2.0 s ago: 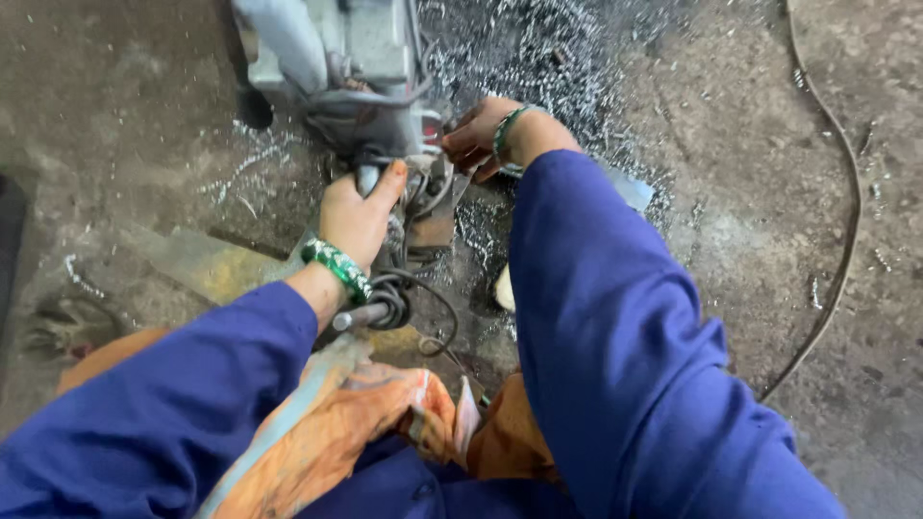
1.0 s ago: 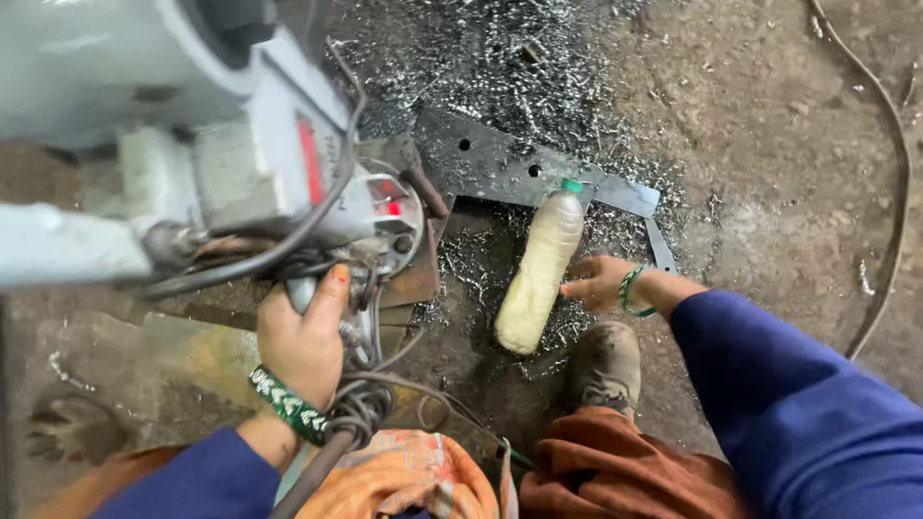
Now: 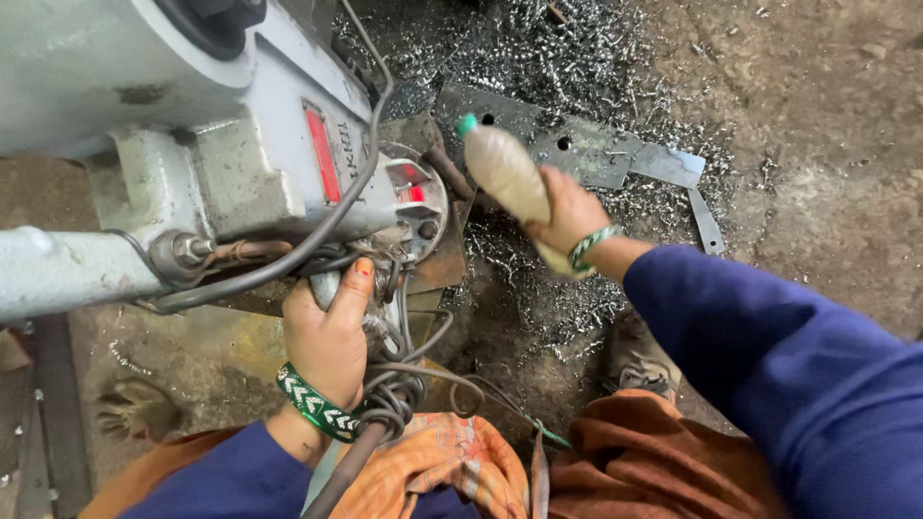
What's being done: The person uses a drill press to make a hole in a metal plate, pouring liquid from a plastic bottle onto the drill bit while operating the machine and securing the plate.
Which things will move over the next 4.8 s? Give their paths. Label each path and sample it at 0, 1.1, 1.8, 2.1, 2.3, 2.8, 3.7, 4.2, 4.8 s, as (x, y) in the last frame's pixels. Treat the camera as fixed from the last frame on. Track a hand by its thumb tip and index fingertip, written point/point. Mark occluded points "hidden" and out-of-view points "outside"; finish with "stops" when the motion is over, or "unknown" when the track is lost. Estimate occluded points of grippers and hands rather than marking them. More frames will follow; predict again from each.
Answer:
plastic bottle with green cap: (519, 187) (502, 70) (492, 96) (495, 156) (510, 203) (507, 223) (519, 187) stops
left hand: (363, 266)/(364, 272) (363, 262)/(361, 264) (364, 260)/(366, 262) (356, 263)/(363, 274) (330, 281)/(342, 285) (323, 290)/(334, 294) stops
right hand: (524, 225)/(540, 168) (487, 74)/(486, 57) (496, 122)/(486, 84) (509, 181)/(516, 131) (520, 222)/(535, 170) (497, 189)/(502, 167) (381, 192)/(392, 185) (379, 194)/(384, 185) (379, 197)/(393, 203)

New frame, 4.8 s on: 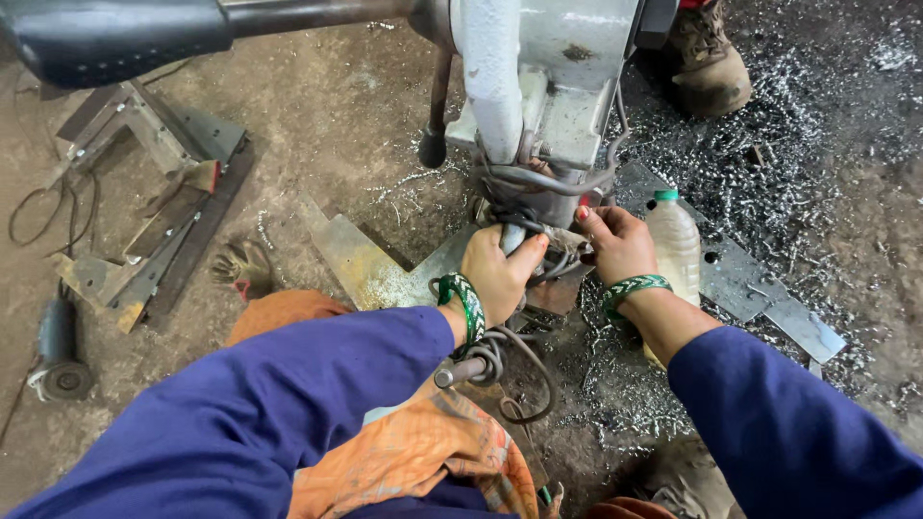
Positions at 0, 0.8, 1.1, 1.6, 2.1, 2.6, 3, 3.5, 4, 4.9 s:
right hand: (583, 211)/(581, 222) (577, 210)/(575, 220) (583, 208)/(585, 224) (596, 204)/(608, 203) (599, 207)/(586, 213) (588, 202)/(581, 204) (586, 199)/(588, 208) (588, 199)/(588, 207) (592, 199)/(588, 205) (600, 199)/(601, 206)

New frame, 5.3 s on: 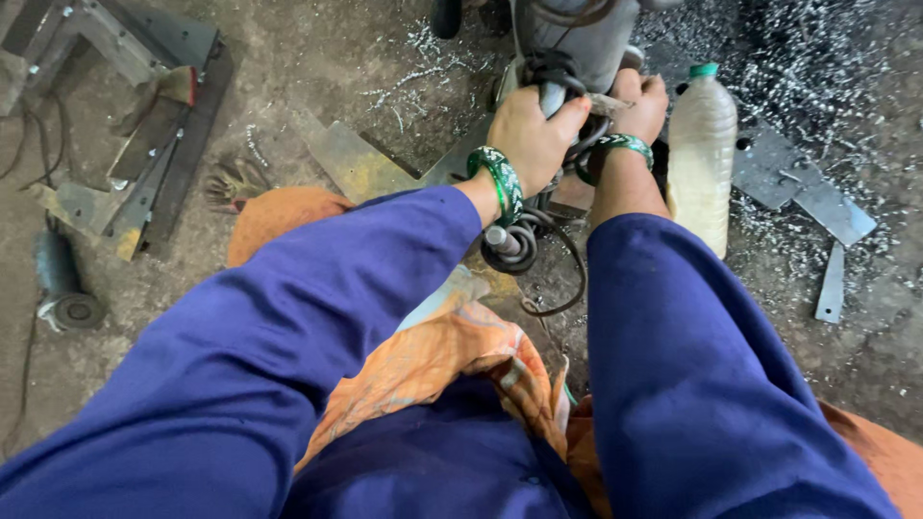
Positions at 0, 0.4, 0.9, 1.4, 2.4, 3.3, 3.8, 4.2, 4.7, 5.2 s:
left hand: (587, 102)/(571, 112) (588, 102)/(567, 114) (590, 103)/(582, 121) (590, 98)/(575, 113) (591, 101)/(592, 111) (594, 108)/(580, 124) (593, 110)/(583, 129) (595, 112)/(591, 122) (592, 114)/(586, 120) (589, 111)/(581, 121)

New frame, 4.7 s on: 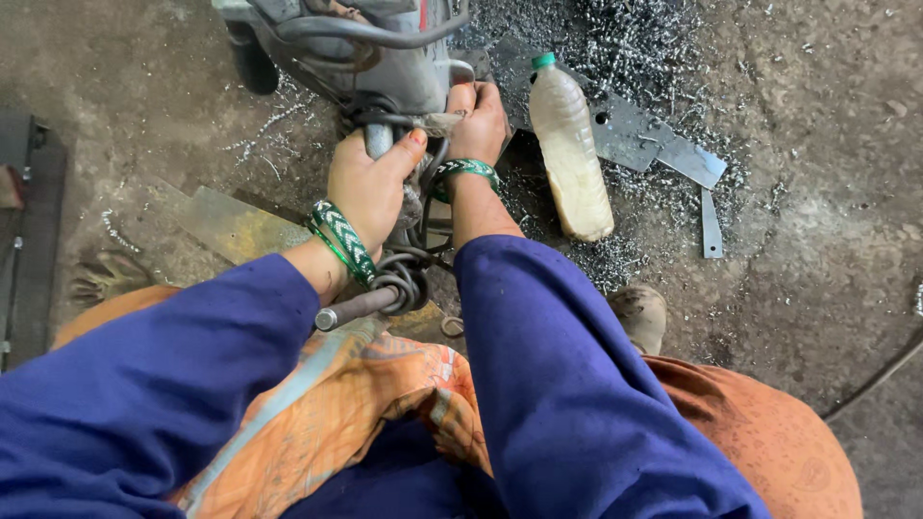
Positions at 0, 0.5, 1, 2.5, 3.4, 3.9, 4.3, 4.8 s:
right hand: (464, 83)/(467, 89) (459, 82)/(461, 93) (459, 88)/(462, 94) (466, 95)/(459, 101) (462, 96)/(458, 109) (456, 85)/(456, 93) stops

